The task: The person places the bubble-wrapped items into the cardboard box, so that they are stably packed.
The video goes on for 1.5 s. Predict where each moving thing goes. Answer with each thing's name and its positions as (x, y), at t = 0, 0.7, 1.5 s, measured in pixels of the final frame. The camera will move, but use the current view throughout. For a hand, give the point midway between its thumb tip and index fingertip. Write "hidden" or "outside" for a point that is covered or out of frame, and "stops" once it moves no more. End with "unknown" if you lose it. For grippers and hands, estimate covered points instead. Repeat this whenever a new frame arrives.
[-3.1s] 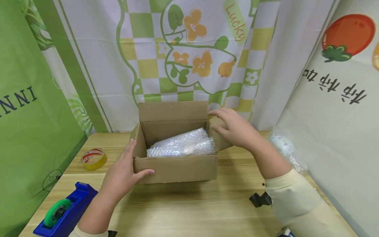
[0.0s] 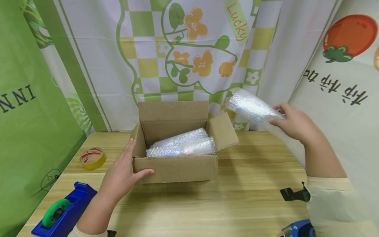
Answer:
bubble-wrapped white and blue item: (253, 109) (197, 108) hidden
right hand: (270, 114) (220, 109) unknown

